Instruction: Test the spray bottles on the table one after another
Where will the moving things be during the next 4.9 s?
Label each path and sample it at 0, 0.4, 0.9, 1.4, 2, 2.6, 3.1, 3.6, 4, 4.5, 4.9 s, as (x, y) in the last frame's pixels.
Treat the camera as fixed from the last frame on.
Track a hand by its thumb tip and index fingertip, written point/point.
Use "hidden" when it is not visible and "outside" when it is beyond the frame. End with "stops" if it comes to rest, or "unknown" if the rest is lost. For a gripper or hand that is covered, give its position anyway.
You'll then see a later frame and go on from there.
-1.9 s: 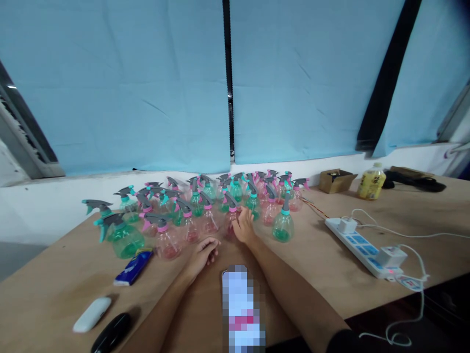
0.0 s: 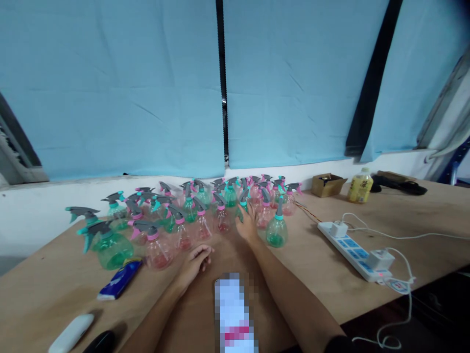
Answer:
green spray bottle: (242, 211) (239, 224) (230, 230) (230, 237) (227, 245) (226, 246) (226, 246) (226, 245) (226, 241) (243, 227) (244, 221)
left hand: (211, 249)/(213, 253) (210, 249)/(213, 253) (210, 249)/(213, 253) (210, 249)/(213, 254) (210, 251)/(213, 255) (211, 252)/(214, 253) (208, 264)/(211, 259) (208, 266)/(212, 260) (207, 266)/(212, 260) (211, 258)/(212, 258) (212, 255)/(212, 257)
right hand: (239, 217)/(238, 205) (234, 214)/(239, 213) (224, 219)/(231, 206) (226, 225)/(224, 212) (220, 231)/(213, 230) (219, 232)/(214, 234) (219, 231)/(213, 233) (220, 231)/(210, 230) (222, 228)/(215, 227) (240, 213)/(244, 203) (241, 211)/(247, 202)

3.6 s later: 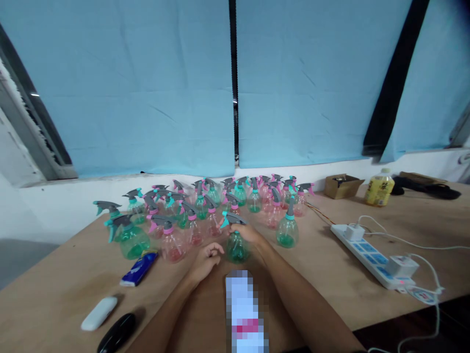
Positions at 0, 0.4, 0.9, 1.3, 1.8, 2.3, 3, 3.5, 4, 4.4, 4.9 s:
green spray bottle: (237, 241) (237, 237) (253, 224) (254, 219) (254, 215) (253, 212) (250, 212) stops
pink spray bottle: (275, 212) (275, 212) (275, 212) (275, 212) (275, 212) (275, 212) (275, 212) (276, 209) (276, 211) (269, 214) (261, 220)
left hand: (219, 260)/(223, 255) (218, 261)/(223, 255) (222, 253)/(223, 254) stops
right hand: (231, 228)/(222, 226) (233, 224)/(226, 223) (250, 211)/(255, 201) (251, 209)/(258, 200) (251, 215)/(258, 205) (252, 214)/(256, 202) (250, 218)/(253, 205) (261, 212)/(275, 201) (269, 211)/(283, 204) (263, 213)/(276, 204) (257, 214)/(273, 201)

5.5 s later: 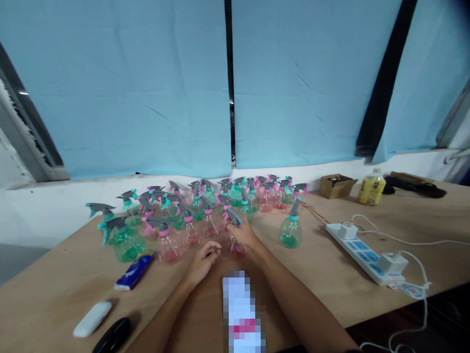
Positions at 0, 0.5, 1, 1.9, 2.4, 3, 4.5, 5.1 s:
pink spray bottle: (237, 236) (237, 241) (237, 241) (236, 241) (236, 238) (264, 218) (262, 211) (262, 211)
right hand: (230, 226)/(225, 217) (230, 230)/(225, 226) (229, 231)/(223, 226) (227, 230)/(221, 227) (229, 226)/(225, 219) (258, 214)/(267, 203) (268, 222)/(276, 205) (276, 216)/(294, 208)

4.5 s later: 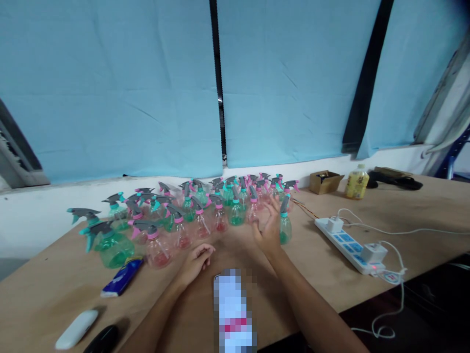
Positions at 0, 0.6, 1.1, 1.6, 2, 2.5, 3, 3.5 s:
green spray bottle: (283, 226) (272, 227) (236, 241) (230, 242) (230, 243) (229, 243) (229, 243) (235, 239)
right hand: (258, 220)/(265, 204) (266, 214)/(284, 206) (228, 229)/(225, 229) (222, 232)/(220, 228) (221, 233)/(219, 232) (221, 233)/(217, 231) (222, 233)/(217, 229) (228, 226)/(225, 226)

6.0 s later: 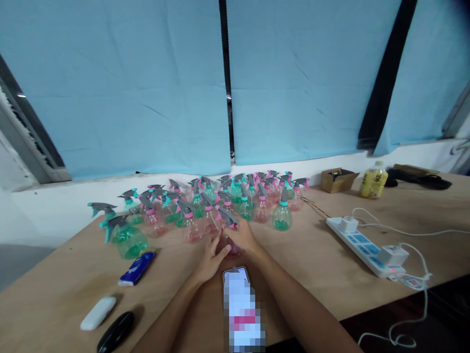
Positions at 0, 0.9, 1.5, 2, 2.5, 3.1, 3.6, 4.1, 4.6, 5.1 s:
pink spray bottle: (234, 236) (241, 243) (242, 243) (241, 243) (242, 243) (238, 234) (232, 232) (202, 238) (185, 243) (165, 242)
left hand: (228, 247)/(224, 229) (228, 246)/(230, 245) (228, 247)/(228, 250) (228, 247)/(228, 250) (229, 247)/(229, 251) (229, 247)/(229, 251) (227, 246)/(229, 250) (227, 248)/(230, 251) (213, 239)/(216, 239) (188, 236)/(189, 236)
right hand: (226, 228)/(222, 221) (236, 229)/(234, 231) (234, 230)/(231, 230) (234, 230)/(233, 229) (234, 229)/(233, 230) (232, 225)/(229, 220) (234, 223)/(230, 221) (220, 233)/(213, 231) (220, 229)/(210, 235) (228, 220)/(219, 229)

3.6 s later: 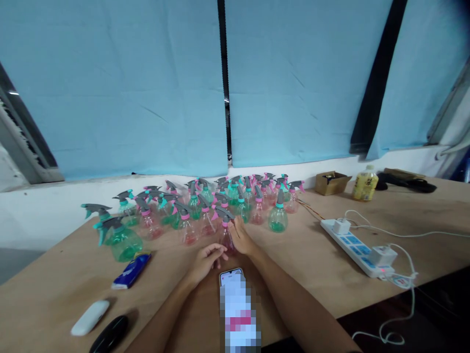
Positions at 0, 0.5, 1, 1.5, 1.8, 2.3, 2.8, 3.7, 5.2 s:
pink spray bottle: (228, 234) (199, 240) (182, 245) (161, 244) (156, 245) stops
pink spray bottle: (189, 228) (189, 228) (189, 228) (189, 228) (189, 228) (185, 229) (192, 232) (228, 239) (234, 244)
left hand: (223, 248)/(226, 252) (223, 250)/(226, 253) (209, 241)/(212, 242) (184, 238)/(185, 238) (182, 236)/(181, 233) (193, 234)/(174, 223) (200, 237)/(183, 227) (220, 246)/(220, 234) (216, 244)/(218, 246)
right hand: (230, 225)/(227, 223) (217, 235)/(210, 233) (216, 231)/(207, 237) (225, 222)/(215, 231) (225, 223)/(216, 232) (224, 224)/(215, 232) (223, 225)/(215, 233) (222, 228)/(222, 216) (226, 233)/(223, 234)

